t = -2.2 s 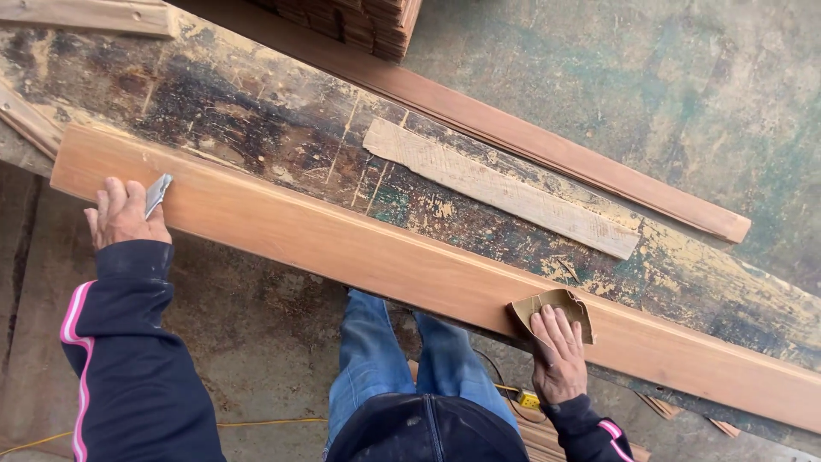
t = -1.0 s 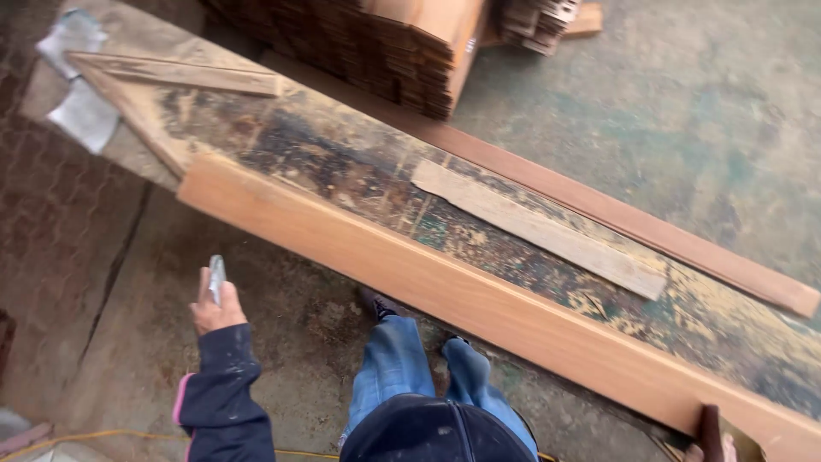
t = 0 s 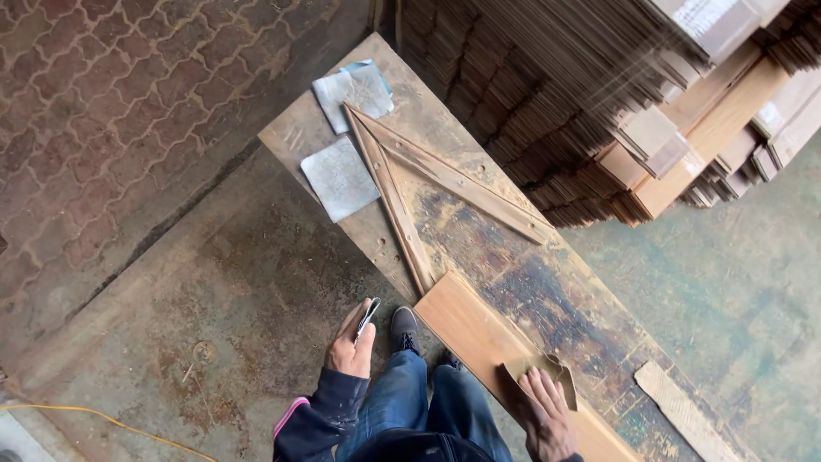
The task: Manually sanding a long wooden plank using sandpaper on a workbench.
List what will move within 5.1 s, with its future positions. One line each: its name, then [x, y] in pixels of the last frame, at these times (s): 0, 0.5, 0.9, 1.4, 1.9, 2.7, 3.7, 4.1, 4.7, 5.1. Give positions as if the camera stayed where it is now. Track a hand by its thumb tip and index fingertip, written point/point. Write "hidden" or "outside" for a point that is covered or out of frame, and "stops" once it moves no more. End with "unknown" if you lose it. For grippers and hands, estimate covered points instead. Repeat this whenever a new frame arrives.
curled tan and maroon sandpaper sheet: [540, 381] [334, 185] [333, 176] stops
folded pale blue-white sandpaper: [367, 318] [341, 323] [370, 295] [512, 344] [473, 317] [536, 361] [443, 299] [485, 342] [625, 432] outside
left hand: [368, 328]/[365, 301] [349, 327]/[343, 312] [364, 308]/[358, 287] [433, 323]/[418, 289] [421, 306]/[414, 288] [415, 302]/[414, 289] [395, 286]/[404, 293] [382, 275]/[406, 297] [434, 311]/[418, 302] [435, 316]/[418, 303]
right hand: [521, 404]/[521, 375] [349, 212]/[326, 205] [408, 258]/[405, 239] [516, 358]/[516, 338] [460, 343]/[463, 315] [531, 391]/[534, 358] [440, 340]/[439, 305] [477, 375]/[478, 341] [605, 438]/[620, 426] outside

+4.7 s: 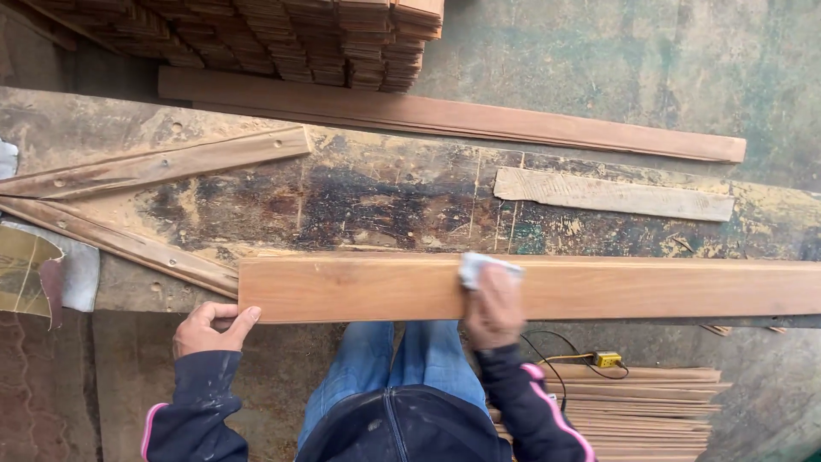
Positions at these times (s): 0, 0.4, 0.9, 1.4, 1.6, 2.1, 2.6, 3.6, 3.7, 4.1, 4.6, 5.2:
curled tan and maroon sandpaper sheet: [27, 273] [27, 273] [27, 273] [27, 273] [27, 273] [27, 273] outside [572, 304] [570, 304] [602, 311] [592, 319] [578, 319]
folded pale blue-white sandpaper: [489, 271] [598, 275] [576, 306] [620, 312] [487, 295] [252, 367] [241, 457] [328, 276] [328, 279] [330, 286] [326, 285] [322, 284]
left hand: [253, 310]/[237, 312] [264, 310]/[243, 310] [265, 311]/[245, 312] [320, 271]/[273, 229] [340, 285]/[289, 248] [285, 362]/[292, 356] outside/[239, 458] [345, 285]/[330, 266] [344, 288]/[332, 269] [345, 294]/[333, 274] [342, 293]/[329, 273] [333, 293]/[325, 272]
right hand: [478, 289]/[481, 270] [581, 287]/[585, 276] [556, 326]/[553, 305] [591, 326]/[596, 310] [481, 317]/[481, 295] [245, 373]/[250, 351] [38, 305]/[9, 299] [581, 337]/[562, 307] [578, 334]/[559, 301] [610, 324]/[581, 314] [598, 337]/[568, 322] [589, 333]/[556, 320]

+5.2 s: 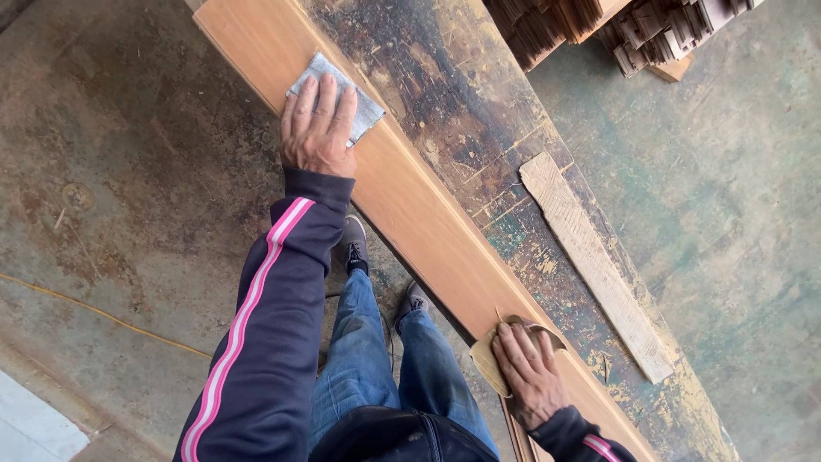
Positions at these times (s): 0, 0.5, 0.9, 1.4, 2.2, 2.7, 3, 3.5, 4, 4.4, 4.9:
curled tan and maroon sandpaper sheet: [516, 353] [520, 361] [444, 271] [368, 188] [519, 338] [494, 328] [502, 343] [561, 370] [558, 344] [463, 225] [496, 299]
folded pale blue-white sandpaper: [336, 99] [336, 97] [334, 94] [303, 72] [350, 125] [347, 136] [348, 139] [347, 136] [349, 134] [350, 129] [344, 138]
left hand: [335, 120]/[350, 88] [339, 115]/[349, 86] [338, 111]/[344, 83] [303, 88]/[319, 63] [355, 141]/[366, 120] [350, 157]/[367, 126] [347, 156]/[368, 132] [344, 159]/[365, 132] [351, 156]/[368, 127] [349, 154]/[367, 127] [343, 150]/[356, 129]
right hand: [510, 378]/[496, 336] [508, 384]/[499, 342] [453, 310]/[426, 258] [374, 240]/[356, 182] [514, 377]/[509, 322] [492, 364]/[481, 314] [498, 371]/[487, 328] [534, 388]/[543, 349] [538, 373]/[548, 327] [432, 260]/[452, 207] [466, 331]/[488, 279]

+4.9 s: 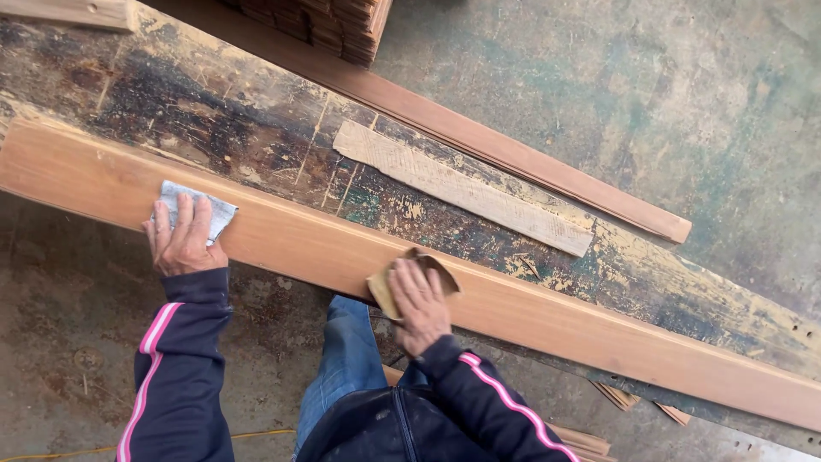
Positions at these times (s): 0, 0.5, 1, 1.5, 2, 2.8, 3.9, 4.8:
curled tan and maroon sandpaper sheet: [412, 282] [528, 308] [521, 384] [528, 359] [526, 330] [455, 350] [456, 323] [270, 235]
folded pale blue-white sandpaper: [196, 212] [304, 369] [480, 424] [501, 405] [410, 364] [330, 259] [186, 230] [176, 238]
left hand: [203, 221]/[203, 199] [300, 366]/[290, 347] [484, 422]/[484, 410] [484, 400]/[492, 374] [413, 359]/[404, 340] [324, 269]/[304, 247] [183, 229]/[161, 211] [173, 240]/[158, 216]
right hand: [403, 323]/[393, 269] [510, 341]/[504, 296] [522, 412]/[526, 390] [585, 405]/[532, 341] [529, 345]/[528, 320] [469, 371]/[452, 328] [461, 340]/[451, 301] [319, 248]/[275, 216]

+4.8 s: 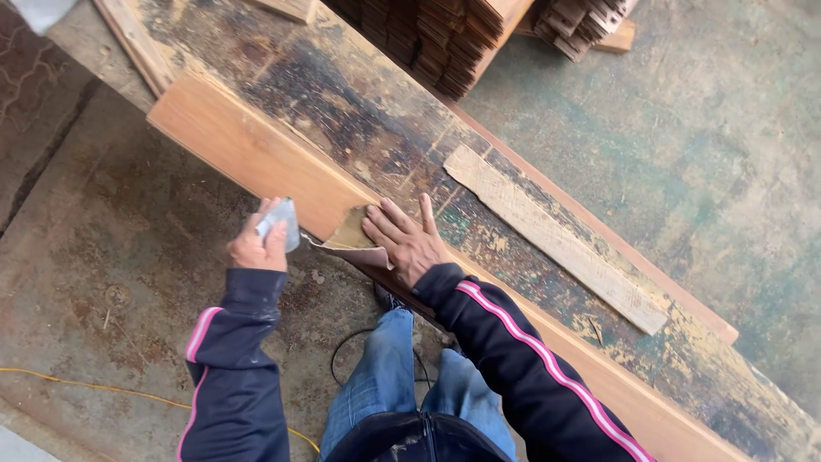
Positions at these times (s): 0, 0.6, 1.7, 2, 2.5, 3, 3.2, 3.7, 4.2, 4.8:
curled tan and maroon sandpaper sheet: [359, 239] [507, 344] [516, 368] [525, 377] [458, 323] [496, 325] [529, 348] [446, 293] [511, 328] [576, 393]
folded pale blue-white sandpaper: [280, 223] [382, 264] [381, 265] [380, 266] [378, 264] [375, 267] [378, 267] [385, 271] [376, 270] [463, 393]
left hand: [278, 224]/[270, 201] [375, 272]/[362, 253] [374, 274]/[366, 268] [374, 277]/[364, 260] [373, 274]/[361, 255] [371, 275]/[359, 255] [372, 275]/[359, 254] [378, 282]/[372, 279] [375, 275]/[363, 252] [466, 393]/[456, 387]
right hand: [398, 260]/[369, 223] [525, 351]/[508, 318] [532, 373]/[515, 341] [534, 401]/[524, 351] [471, 341]/[464, 304] [525, 331]/[499, 301] [541, 360]/[533, 323] [480, 305]/[452, 275] [533, 346]/[526, 310] [592, 414]/[586, 381]

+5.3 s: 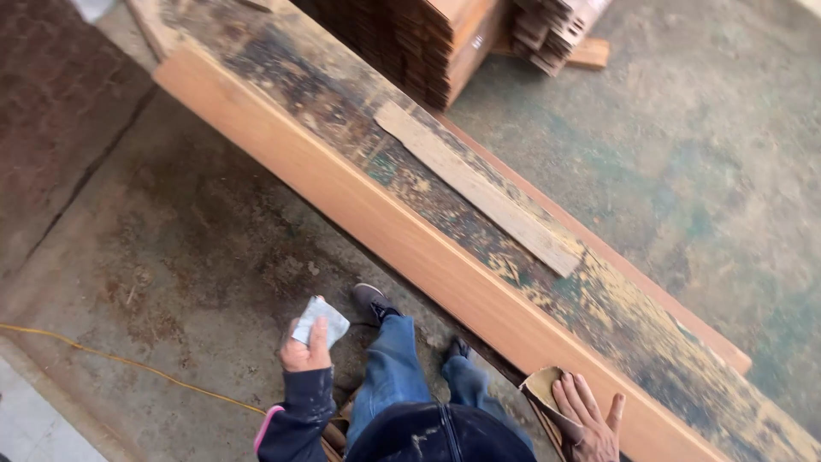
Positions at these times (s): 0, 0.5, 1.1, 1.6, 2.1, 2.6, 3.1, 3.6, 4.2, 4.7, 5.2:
curled tan and maroon sandpaper sheet: [549, 395] [341, 211] [235, 140] [266, 150] [136, 18] outside outside stops
folded pale blue-white sandpaper: [321, 323] [232, 334] [76, 244] outside [6, 14] outside [166, 63] [208, 78] [232, 123] [162, 68] hidden
left hand: [322, 320]/[320, 313] [230, 337]/[234, 342] [70, 240]/[79, 228] outside/[8, 60] [5, 9]/[21, 7] outside [97, 39]/[123, 23] [136, 41]/[151, 33] [127, 27]/[140, 22] [119, 82]/[148, 68] [113, 106]/[130, 99]
right hand: [553, 415]/[555, 384] [335, 226]/[313, 205] [212, 137]/[198, 115] [233, 142]/[241, 118] [91, 14]/outside outside [157, 76]/[166, 70] [191, 84]/[206, 80] [217, 126]/[230, 122] [136, 80]/[152, 68] outside

